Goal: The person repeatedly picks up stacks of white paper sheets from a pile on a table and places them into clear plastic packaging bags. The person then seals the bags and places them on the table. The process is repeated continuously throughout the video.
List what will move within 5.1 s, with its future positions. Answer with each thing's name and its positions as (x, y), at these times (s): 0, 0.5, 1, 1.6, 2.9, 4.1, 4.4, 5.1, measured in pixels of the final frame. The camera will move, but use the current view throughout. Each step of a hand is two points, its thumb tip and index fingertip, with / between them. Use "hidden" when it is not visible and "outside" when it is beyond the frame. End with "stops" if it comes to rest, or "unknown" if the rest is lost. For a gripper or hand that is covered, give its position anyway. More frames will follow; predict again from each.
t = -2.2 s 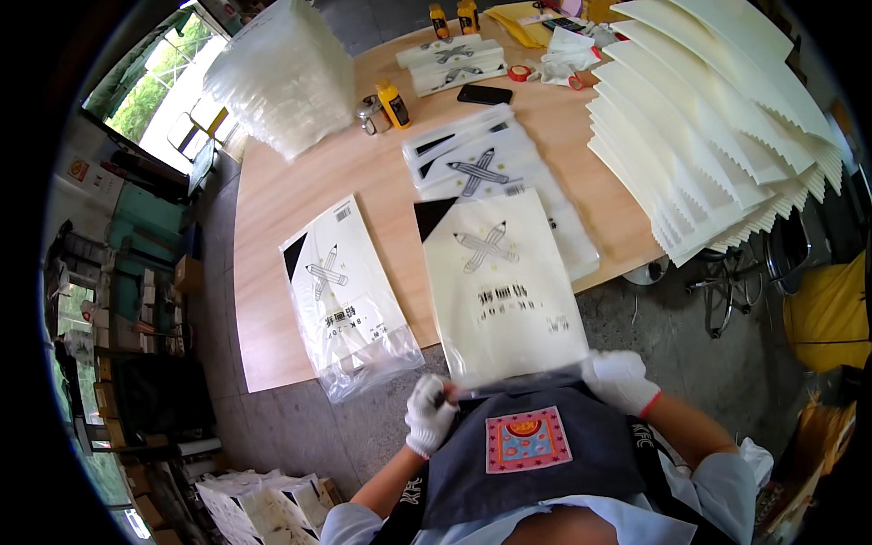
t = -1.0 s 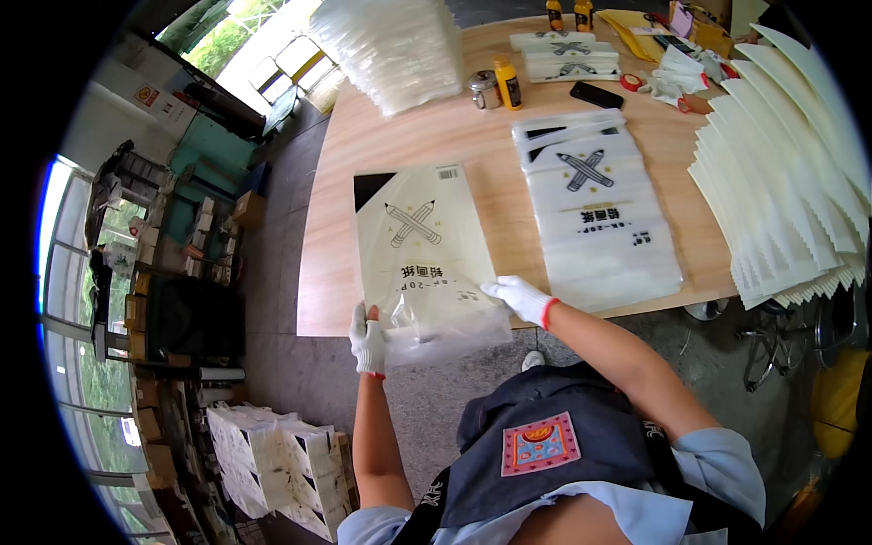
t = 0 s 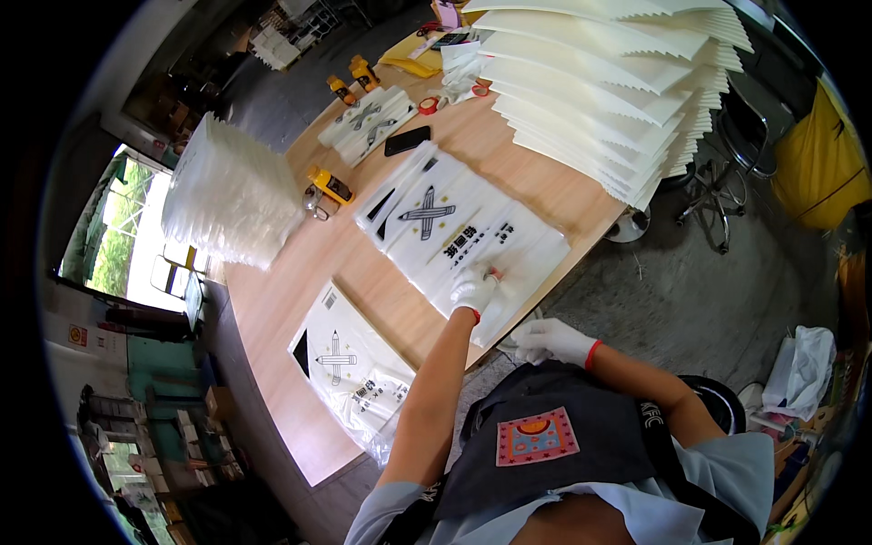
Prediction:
clear printed plastic bag: (463, 241) (465, 240) (461, 240) (465, 238) (491, 245) (491, 245) (491, 245) (460, 252)
stack of white paper sheets: hidden hidden hidden hidden outside (568, 100) (550, 119) (533, 259)
left hand: (502, 276)/(495, 276) (504, 277)/(495, 273) (472, 257)/(475, 255) (471, 246)/(473, 251) (466, 245)/(441, 202) (429, 100)/(447, 80) (599, 293)/(560, 207) (521, 305)/(525, 287)
right hand: (521, 339)/(515, 341) (524, 301)/(516, 304) (493, 247)/(490, 256) (484, 241)/(482, 243) (601, 180)/(581, 160) (691, 66)/(653, 40) (577, 204)/(571, 190) (595, 284)/(594, 277)

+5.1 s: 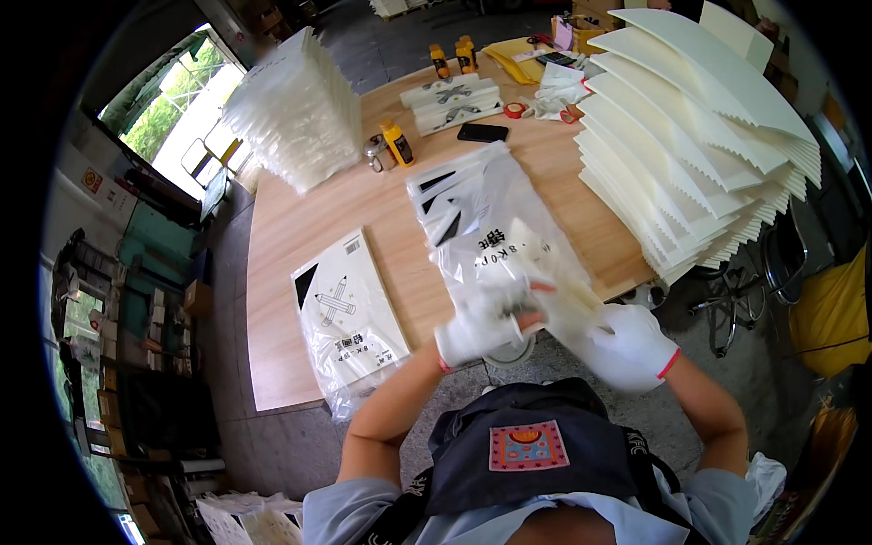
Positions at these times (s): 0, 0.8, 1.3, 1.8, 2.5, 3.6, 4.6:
clear printed plastic bag: (501, 252) (491, 234) (486, 240) (510, 309) (467, 292) (456, 401) (456, 401)
stack of white paper sheets: (559, 286) (510, 274) (502, 295) (510, 300) (460, 282) (455, 382) (455, 382)
clear printed plastic bag: hidden hidden hidden (493, 200) (493, 200) (501, 242) (522, 241)
left hand: (536, 321)/(547, 306) (517, 302)/(528, 298) (450, 309)/(442, 314) (477, 423)/(473, 418) (441, 363)/(439, 365) (524, 294)/(517, 286) (519, 235)/(528, 219)
right hand: (602, 331)/(604, 324) (538, 311)/(548, 295) (566, 278)/(574, 280) (585, 409)/(589, 403) (540, 343)/(532, 342) (491, 363)/(486, 366) (501, 266)/(501, 252)

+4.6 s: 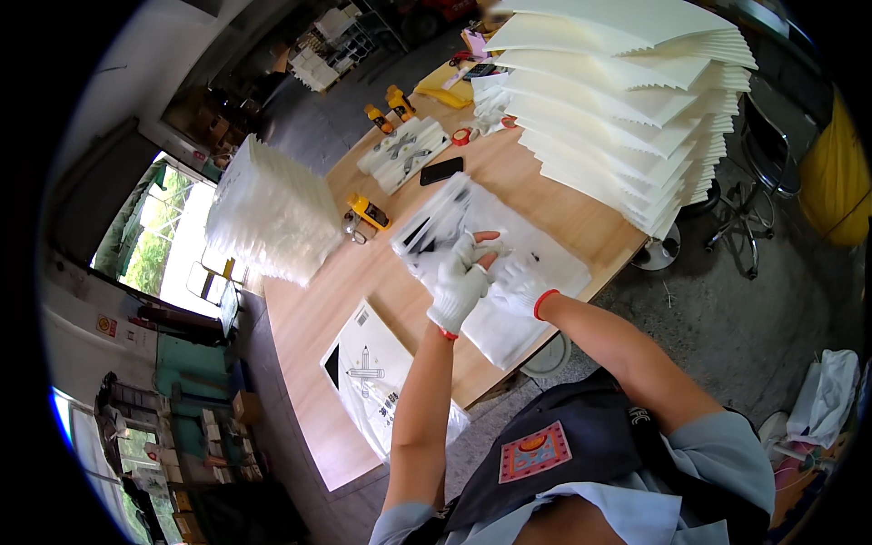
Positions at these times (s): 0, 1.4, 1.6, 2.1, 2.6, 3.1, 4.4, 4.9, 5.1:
clear printed plastic bag: (493, 266) (538, 301) (538, 301) (538, 301) (538, 301) (538, 301) (474, 247) (485, 243) (485, 254)
stack of white paper sheets: (613, 20) (589, 121) (562, 145) (593, 81) (526, 46) (439, 169) (553, 291) (527, 281) (514, 284)
left hand: (494, 259)/(496, 241) (474, 130)/(496, 130) (444, 171)/(463, 161) (468, 73)/(490, 83) (425, 44)/(447, 39) (460, 286)/(431, 211) (496, 356)/(498, 349) (537, 326)/(544, 312) (543, 338)/(555, 326)
right hand: (498, 290)/(493, 277) (712, 91)/(696, 37) (679, 115)/(649, 83) (687, 34)/(672, 30) (636, 5)/outside (463, 263)/(455, 224) (593, 294)/(574, 299) (579, 295)/(562, 290) (567, 305)/(562, 296)

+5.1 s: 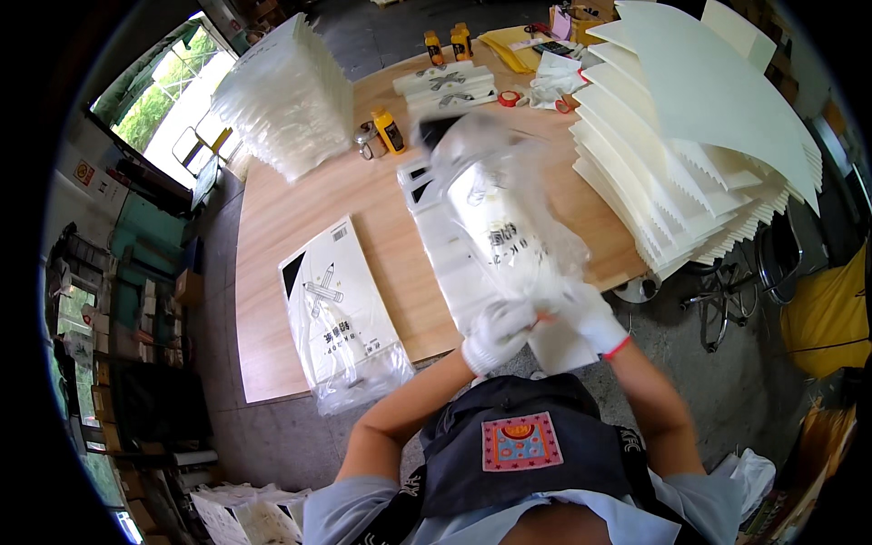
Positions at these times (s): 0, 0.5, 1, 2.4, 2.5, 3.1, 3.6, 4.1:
clear printed plastic bag: (504, 218) (472, 275) (489, 312) (324, 304) (321, 306) (340, 302) stops
stack of white paper sheets: (518, 259) (477, 298) (479, 305) (318, 295) (316, 297) (339, 295) stops
clear printed plastic bag: (443, 238) (443, 238) (443, 238) (443, 238) (443, 238) (489, 237) (499, 239) (509, 225)
left hand: (525, 323)/(542, 316) (512, 347)/(516, 343) (458, 412)/(452, 416) (318, 387)/(312, 389) (314, 384)/(303, 381) (505, 282)/(504, 278) (462, 190)/(465, 179) (492, 263)/(517, 242)
right hand: (554, 300)/(551, 289) (546, 313)/(546, 278) (584, 394)/(595, 393) (387, 335)/(390, 338) (389, 347)/(391, 348) (492, 356)/(486, 353) (527, 265)/(535, 278) (475, 263)/(473, 251)

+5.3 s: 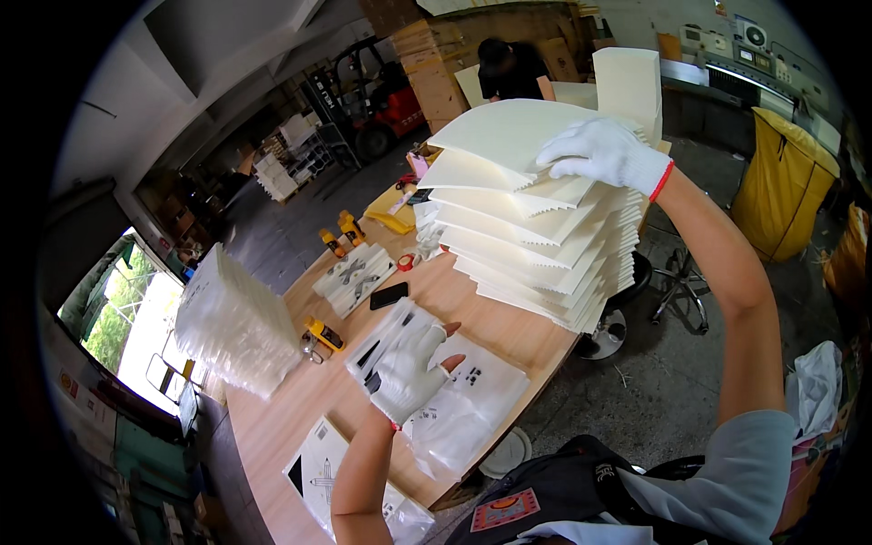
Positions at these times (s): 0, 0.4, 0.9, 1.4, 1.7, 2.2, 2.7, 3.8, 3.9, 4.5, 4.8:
clear printed plastic bag: (461, 395) (461, 395) (461, 395) (461, 395) (423, 384) (442, 384) (418, 407) (438, 428) (436, 426) (335, 472) (325, 489)
stack of white paper sheets: (525, 134) (502, 137) (485, 284) (484, 349) (449, 436) (479, 420) (398, 424) (410, 418) (411, 418) (320, 466) (315, 482)
left hand: (458, 360)/(453, 326) (461, 216)/(484, 209) (381, 306)/(396, 300) (506, 450)/(469, 408) (414, 425)/(407, 406) (513, 476)/(521, 465) (489, 433)/(488, 417) (483, 526)/(476, 527) (474, 529)/(469, 530) (371, 532)/(358, 528) outside/(344, 539)
right hand: (562, 169)/(548, 154) (533, 170)/(528, 156) (585, 231)/(561, 199) (559, 386)/(557, 374) (569, 423)/(564, 413) (525, 384)/(513, 385) (508, 449)/(494, 432) (578, 442)/(587, 438) (574, 432)/(583, 435) (446, 462)/(445, 470) (404, 493)/(412, 495)

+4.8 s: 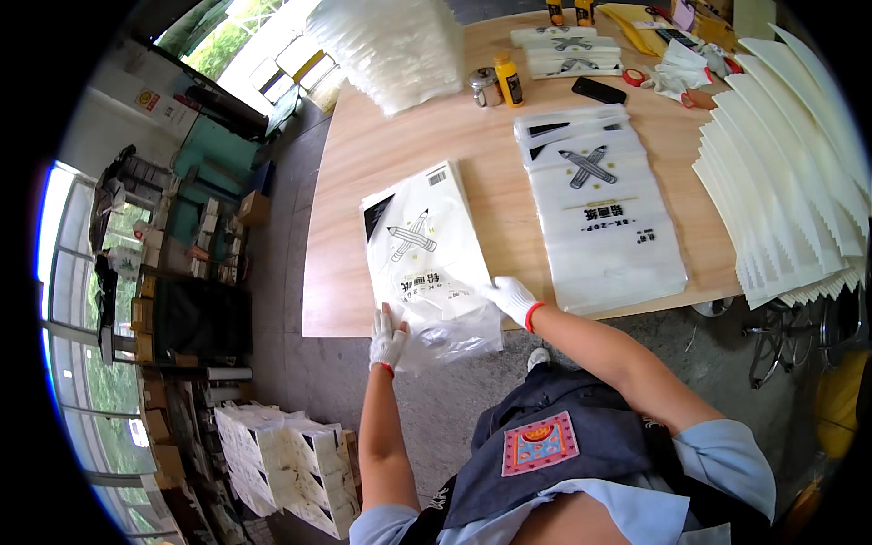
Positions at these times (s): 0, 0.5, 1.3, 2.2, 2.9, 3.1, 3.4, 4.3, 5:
clear printed plastic bag: (428, 262) (519, 295) stops
stack of white paper sheets: (425, 249) (505, 276) stops
clear printed plastic bag: (604, 213) (604, 213) (606, 216) (630, 214) (712, 299) (712, 299) (712, 299) (712, 299) (662, 245)
stack of white paper sheets: hidden hidden (835, 129) (835, 129) (837, 116) hidden (849, 169) (730, 252) (649, 280)
left hand: (399, 322)/(382, 301) (587, 274)/(588, 259) (612, 243)/(610, 244) (622, 234)/(637, 210) (734, 214)/(741, 175) (810, 187)/(800, 176) unknown
right hand: (482, 293)/(487, 298) (561, 345)/(559, 343) (621, 266)/(613, 272) (608, 252)/(612, 241) unknown

